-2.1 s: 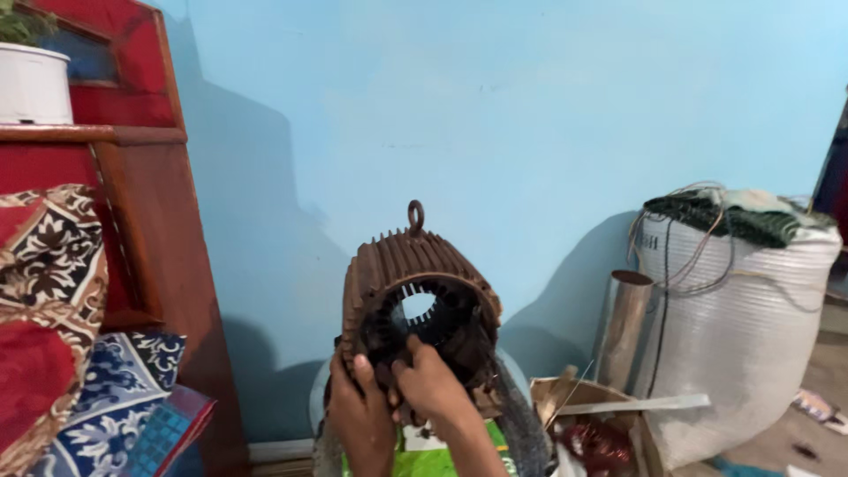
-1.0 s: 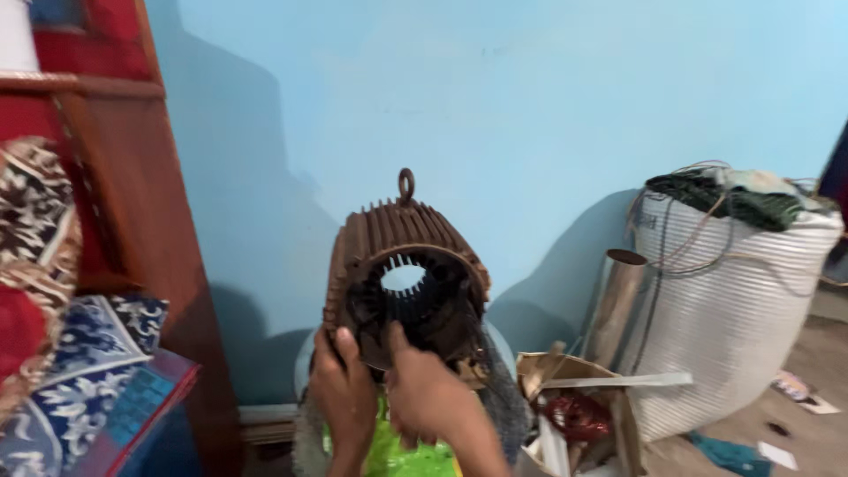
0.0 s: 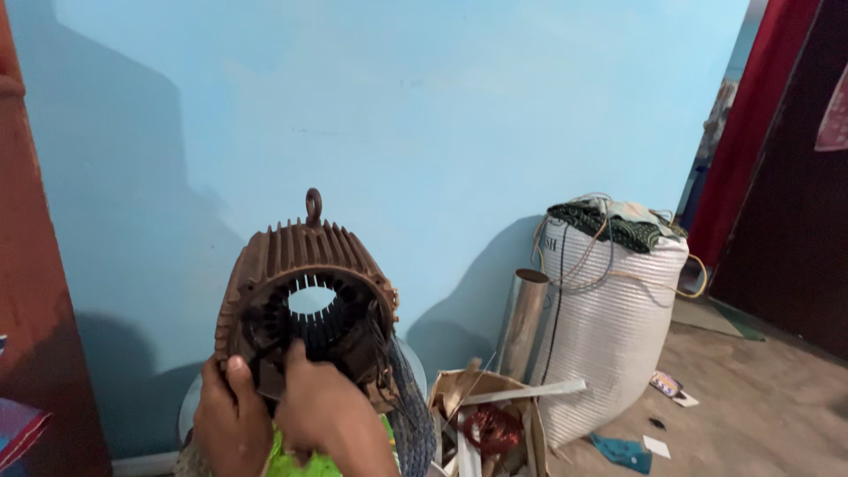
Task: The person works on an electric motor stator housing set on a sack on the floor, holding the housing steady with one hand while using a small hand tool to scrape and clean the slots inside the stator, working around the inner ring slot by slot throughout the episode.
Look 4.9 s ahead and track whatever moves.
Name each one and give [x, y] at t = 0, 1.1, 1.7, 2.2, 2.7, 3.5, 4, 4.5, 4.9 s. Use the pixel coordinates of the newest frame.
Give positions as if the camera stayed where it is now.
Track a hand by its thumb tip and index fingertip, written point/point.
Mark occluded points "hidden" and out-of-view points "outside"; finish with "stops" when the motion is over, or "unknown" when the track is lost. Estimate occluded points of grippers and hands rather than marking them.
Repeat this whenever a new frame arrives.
flat metal scraping blade: [297, 338] [301, 346] [306, 344] [298, 330] [297, 342] [308, 375] [306, 330] [294, 340] [295, 355]
left hand: [236, 359]/[225, 355] [190, 308]/[169, 303] [93, 301]/[69, 291] [239, 336]/[224, 329] [251, 355]/[231, 336] [245, 345]/[222, 323] [249, 346]/[229, 333] [251, 347]/[223, 334] [247, 349]/[225, 340]
right hand: [302, 418]/[313, 347] [293, 425]/[306, 350] [298, 408]/[312, 346] [291, 386]/[305, 331] [292, 415]/[309, 355] [316, 434]/[306, 384] [310, 383]/[317, 341] [278, 388]/[292, 358] [297, 420]/[305, 362]

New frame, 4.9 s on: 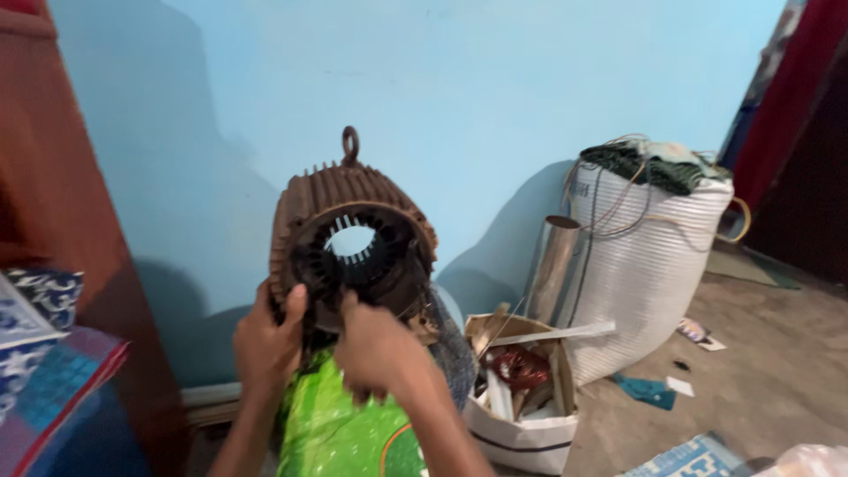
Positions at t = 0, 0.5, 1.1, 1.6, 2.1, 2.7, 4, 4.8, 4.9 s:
flat metal scraping blade: [348, 291] [339, 275] [344, 294] [379, 309] [355, 272] [354, 274] [355, 297] [342, 274] [346, 282]
right hand: [356, 348]/[356, 299] [338, 315]/[331, 298] [366, 341]/[356, 283] [394, 365]/[389, 316] [370, 325]/[371, 283] [356, 320]/[372, 289] [371, 357]/[368, 303] [345, 316]/[348, 293] [364, 336]/[361, 289]

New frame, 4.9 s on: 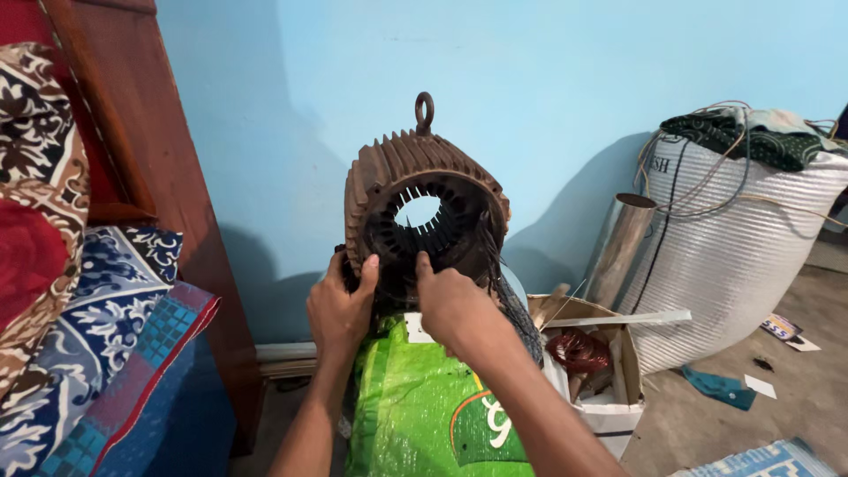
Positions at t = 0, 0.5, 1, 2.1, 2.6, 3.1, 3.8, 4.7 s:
flat metal scraping blade: [419, 252] [421, 255] [431, 263] [422, 245] [472, 309] [416, 238] [410, 265] [430, 276]
right hand: [437, 306]/[432, 259] [436, 315]/[432, 262] [458, 326]/[442, 264] [431, 284]/[423, 249] [481, 337]/[461, 281] [393, 264]/[405, 257] [406, 300]/[419, 248] [455, 320]/[438, 268]

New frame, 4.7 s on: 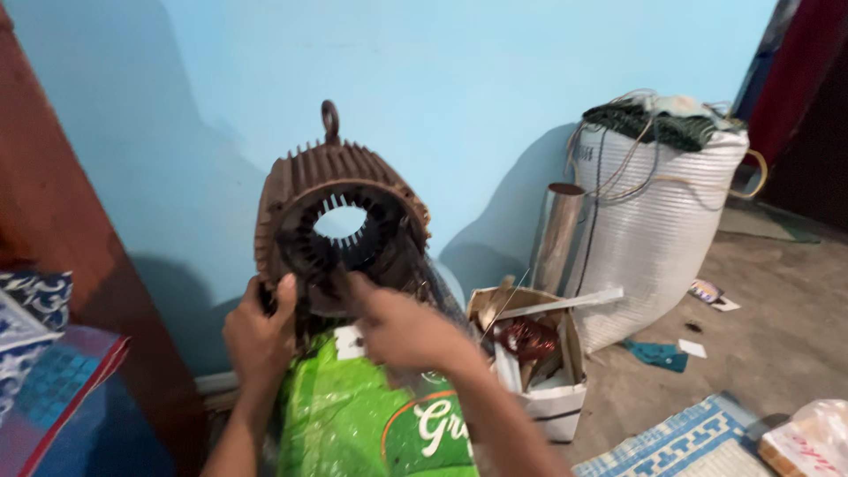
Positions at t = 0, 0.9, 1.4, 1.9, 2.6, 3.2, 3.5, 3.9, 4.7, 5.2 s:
flat metal scraping blade: [347, 289] [316, 261] [319, 279] [325, 291] [314, 272] [314, 276] [314, 284] [317, 277] [317, 286] [322, 286]
right hand: [373, 330]/[357, 278] [296, 273]/[301, 279] [309, 295]/[322, 258] [322, 313]/[329, 266] [310, 282]/[314, 257] [301, 279]/[305, 279] [316, 297]/[316, 282] [318, 292]/[319, 268] [326, 306]/[334, 270] [321, 300]/[325, 271]

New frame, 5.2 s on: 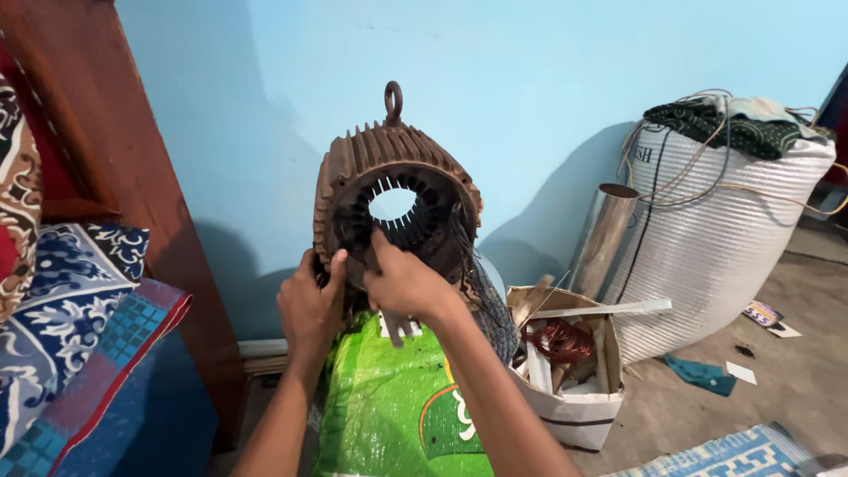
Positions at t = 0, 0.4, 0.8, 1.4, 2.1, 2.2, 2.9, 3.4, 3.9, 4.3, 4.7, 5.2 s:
flat metal scraping blade: [372, 262] [368, 257] [368, 255] [371, 270] [443, 360] [450, 370] [397, 240] [412, 259] [413, 261] [404, 251] [417, 282] [418, 260]
left hand: [343, 251]/[324, 261] [342, 252]/[325, 262] [343, 253]/[324, 263] [343, 256]/[325, 264] [334, 275]/[325, 277] [356, 329]/[356, 324] [406, 296]/[376, 253] [423, 296]/[408, 265] [423, 289]/[398, 260] [415, 304]/[398, 248] [430, 343]/[405, 280] [428, 329]/[409, 264]
right hand: [371, 276]/[376, 248] [365, 270]/[367, 247] [347, 259]/[352, 256] [373, 288]/[374, 258] [447, 391]/[433, 326] [458, 410]/[443, 349] unknown

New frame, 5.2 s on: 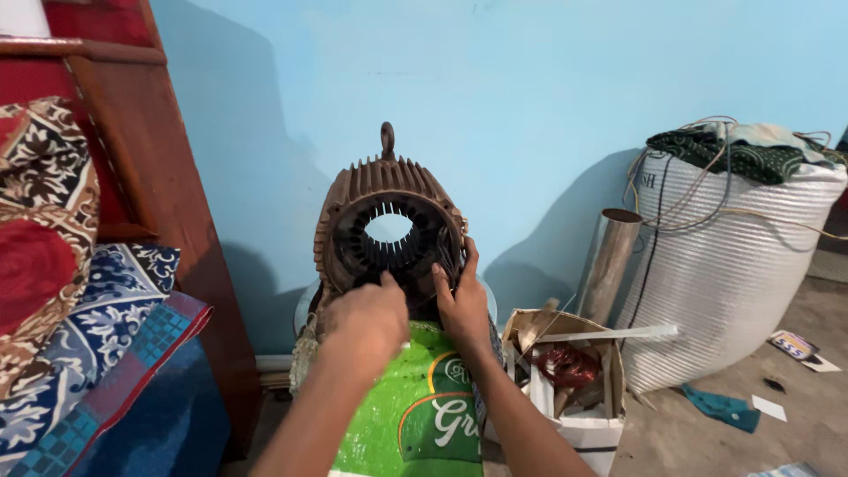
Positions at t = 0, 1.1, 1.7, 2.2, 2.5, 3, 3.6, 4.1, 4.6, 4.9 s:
flat metal scraping blade: [386, 269] [403, 251] [410, 273] [409, 269] [404, 272] [408, 247] [419, 272] [425, 265] [426, 266] [422, 275]
left hand: [391, 332]/[380, 274] [424, 301]/[398, 273] [417, 329]/[399, 269] [419, 332]/[399, 271] [402, 321]/[392, 285] [430, 290]/[398, 248] [432, 281]/[419, 278] [444, 275]/[425, 279] [440, 277]/[411, 269] [425, 291]/[411, 277]
right hand: [437, 266]/[472, 236] [433, 268]/[469, 237] [435, 266]/[470, 236] [433, 266]/[467, 237] [433, 265]/[467, 236] [434, 266]/[464, 236] [439, 266]/[465, 236] [439, 269]/[464, 240] [451, 267]/[464, 244] [455, 262]/[468, 235]

